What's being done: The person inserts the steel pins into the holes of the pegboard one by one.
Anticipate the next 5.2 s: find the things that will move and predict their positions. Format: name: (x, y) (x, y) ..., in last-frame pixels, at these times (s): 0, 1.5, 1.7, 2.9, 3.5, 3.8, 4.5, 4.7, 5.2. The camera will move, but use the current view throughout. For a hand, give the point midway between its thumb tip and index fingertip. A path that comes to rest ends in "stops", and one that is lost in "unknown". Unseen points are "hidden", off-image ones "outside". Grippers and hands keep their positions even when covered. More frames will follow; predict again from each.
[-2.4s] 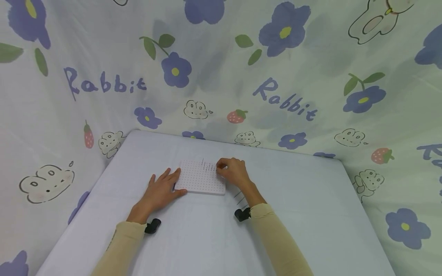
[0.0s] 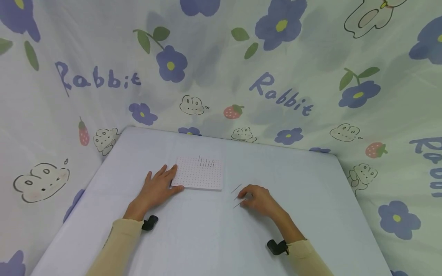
thin steel pin: (238, 205) (238, 205) (238, 205) (223, 167) (219, 163) stops
right hand: (233, 202) (232, 207) (232, 207) (218, 167) (212, 163) (211, 164) stops

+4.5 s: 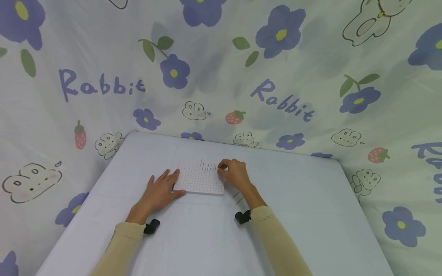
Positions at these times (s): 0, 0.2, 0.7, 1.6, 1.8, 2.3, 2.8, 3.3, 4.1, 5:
right hand: (211, 170) (211, 170) (211, 170) (224, 172) (227, 178) (231, 189) (231, 192) stops

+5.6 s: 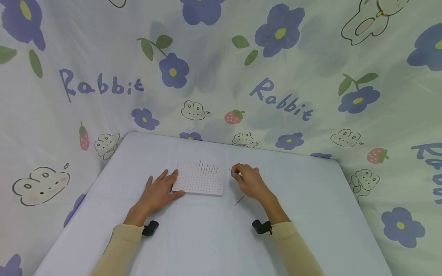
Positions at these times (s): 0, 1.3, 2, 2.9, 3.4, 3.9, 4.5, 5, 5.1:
thin steel pin: (231, 172) (221, 169) stops
right hand: (225, 177) (214, 168) (212, 170) (212, 171) (212, 171) (218, 176) (227, 194) (231, 202) (231, 203)

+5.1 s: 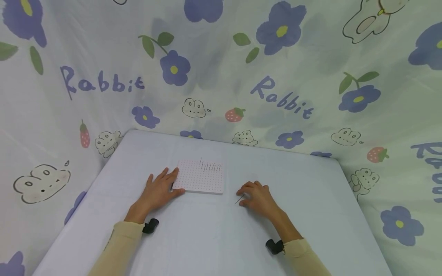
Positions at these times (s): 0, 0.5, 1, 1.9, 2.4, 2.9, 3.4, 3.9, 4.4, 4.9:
thin steel pin: (239, 199) (239, 200) (239, 202) (239, 202) (237, 193) (229, 183) (215, 179) (207, 174) (204, 175) (201, 175)
right hand: (231, 201) (232, 203) (232, 204) (233, 205) (231, 196) (222, 186) (208, 179) (200, 173) (197, 172) (195, 173)

